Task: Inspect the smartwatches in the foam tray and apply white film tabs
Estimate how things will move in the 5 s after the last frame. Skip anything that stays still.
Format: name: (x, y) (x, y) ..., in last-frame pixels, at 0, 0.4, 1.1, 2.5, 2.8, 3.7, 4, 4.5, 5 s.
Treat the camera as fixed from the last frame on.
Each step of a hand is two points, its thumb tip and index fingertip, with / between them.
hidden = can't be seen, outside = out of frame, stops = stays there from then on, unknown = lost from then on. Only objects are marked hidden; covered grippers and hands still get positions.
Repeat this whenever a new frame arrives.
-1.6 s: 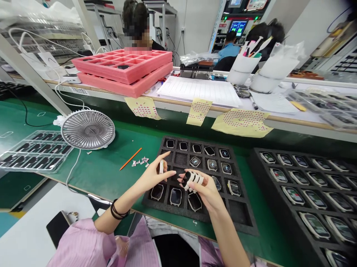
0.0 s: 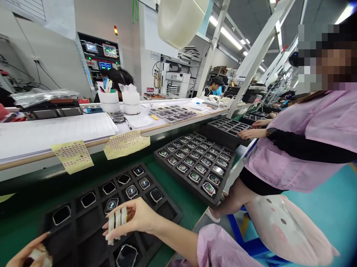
silver smartwatch: hidden (48, 242) (59, 249) (62, 247) stops
stack of silver smartwatches: (117, 221) (105, 209) (80, 228) hidden hidden hidden hidden hidden hidden
right hand: (110, 246)/(106, 220) (95, 231)/(94, 209) (66, 248)/(72, 229) (92, 224)/(86, 215) (123, 204)/(117, 195) (148, 183)/(144, 180) (150, 180)/(146, 178) (157, 172)/(152, 170) (158, 172)/(153, 169)

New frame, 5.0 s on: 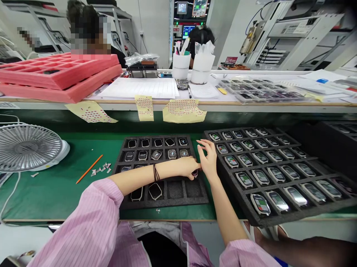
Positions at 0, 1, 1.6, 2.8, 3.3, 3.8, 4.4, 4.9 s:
stack of silver smartwatches: hidden hidden (190, 168) hidden (159, 197) hidden hidden hidden
left hand: (192, 177)/(197, 172) (192, 171)/(193, 170) (187, 173)/(190, 163) (155, 202)/(165, 183) (154, 200)/(163, 183) (155, 197)/(166, 185) (142, 184)/(153, 177) (138, 171)/(143, 159)
right hand: (200, 146)/(196, 142) (198, 147)/(194, 144) (197, 148)/(194, 146) (165, 179)/(162, 175) (162, 180)/(164, 175) (162, 180)/(164, 175) (142, 185)/(145, 170) (143, 168)/(142, 162)

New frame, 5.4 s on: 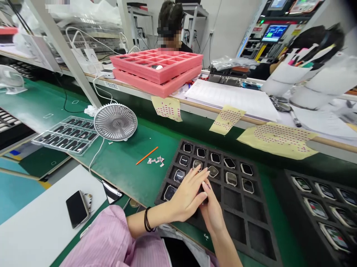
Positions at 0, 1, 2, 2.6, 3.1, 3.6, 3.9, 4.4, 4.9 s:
stack of silver smartwatches: hidden (192, 186) (199, 181) (196, 187) (197, 184) (200, 181) (201, 182) (200, 188) (203, 183)
purple smartwatch: (210, 191) (201, 189) (205, 191) (202, 199) (205, 190) (207, 189) (205, 192) (203, 199) (208, 191)
white film tab: hidden hidden (190, 176) (189, 184) hidden hidden hidden hidden hidden
white film tab: hidden hidden hidden hidden hidden (185, 174) (194, 180) (194, 186) hidden
left hand: (207, 194)/(211, 175) (162, 158)/(162, 162) (189, 175)/(188, 182) (193, 189)/(183, 185) (163, 165)/(161, 165) (182, 170)/(183, 174) (193, 180)/(192, 185) (200, 188)/(189, 186) (163, 159)/(165, 160)
right hand: (201, 184)/(198, 174) (205, 177)/(191, 171) (213, 185)/(207, 170) (208, 189)/(196, 176) (212, 180)/(201, 171) (217, 181)/(205, 169) (215, 183)/(207, 170) (209, 192)/(204, 175) (217, 182)/(210, 170)

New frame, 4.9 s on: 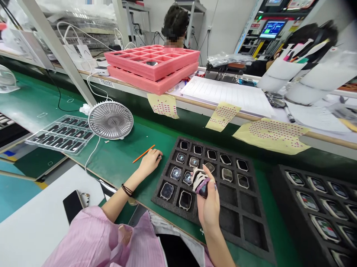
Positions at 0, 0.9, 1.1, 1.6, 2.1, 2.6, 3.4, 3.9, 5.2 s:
stack of silver smartwatches: (199, 179) (189, 190) (185, 194) (180, 198) (175, 202) (176, 201) (178, 193) (181, 188) (195, 181)
purple smartwatch: (203, 187) (197, 188) (192, 191) (187, 194) (182, 201) (182, 201) (187, 194) (192, 188) (199, 182)
left hand: (159, 157)/(162, 157) (187, 191)/(191, 194) (184, 194)/(186, 198) (180, 196)/(183, 201) (179, 209)/(174, 194) (177, 208)/(169, 196) (160, 154)/(160, 152) (175, 163)/(174, 162) (192, 195)/(206, 172)
right hand: (211, 178)/(205, 167) (195, 173)/(188, 177) (189, 176)/(180, 182) (184, 177)/(173, 184) (179, 186)/(171, 188) (179, 185)/(172, 186) (187, 179)/(176, 175) (190, 175)/(176, 175) (192, 176)/(201, 161)

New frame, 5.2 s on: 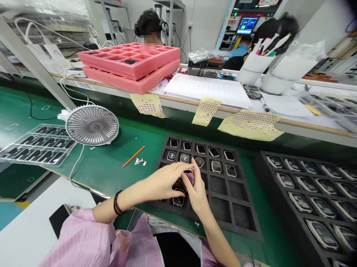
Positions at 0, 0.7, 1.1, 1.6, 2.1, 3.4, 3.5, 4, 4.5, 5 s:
stack of silver smartwatches: (186, 178) (192, 173) (191, 174) (196, 176) (194, 161) (195, 166) (196, 165) (201, 160) stops
purple smartwatch: (190, 178) (185, 175) (183, 177) (186, 175) (185, 160) (186, 166) (186, 165) (181, 154) (184, 157) (185, 158)
left hand: (183, 192)/(195, 168) (186, 181)/(193, 166) (188, 182)/(196, 168) (200, 188)/(200, 168) (196, 171)/(198, 154) (196, 176)/(201, 158) (195, 178)/(200, 157) (185, 149)/(188, 144) (187, 155)/(193, 150) (189, 159)/(194, 153)
right hand: (182, 173)/(190, 157) (190, 179)/(194, 160) (191, 181)/(193, 163) (194, 178)/(187, 165) (190, 166)/(189, 158) (189, 167)/(188, 160) (190, 166)/(189, 159) (195, 159)/(194, 155) (194, 161)/(194, 157) (193, 165)/(195, 154)

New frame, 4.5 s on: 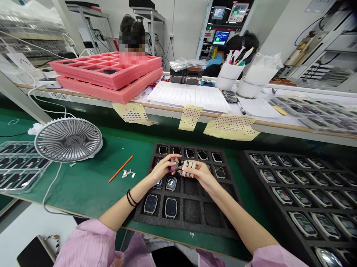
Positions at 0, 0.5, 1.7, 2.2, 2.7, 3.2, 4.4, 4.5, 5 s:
stack of silver smartwatches: (189, 168) (190, 167) (194, 165) (193, 166) (195, 165) (212, 164) (210, 180) (209, 184) hidden
purple smartwatch: (173, 165) (174, 166) hidden hidden (203, 266) (193, 181) hidden hidden hidden
right hand: (183, 169)/(183, 164) (182, 173)/(184, 161) (186, 169)/(188, 160) (185, 170)/(187, 161) (187, 170)/(189, 160) (203, 168)/(207, 157) (230, 173)/(219, 167) (228, 177)/(220, 171) (224, 189)/(219, 180)

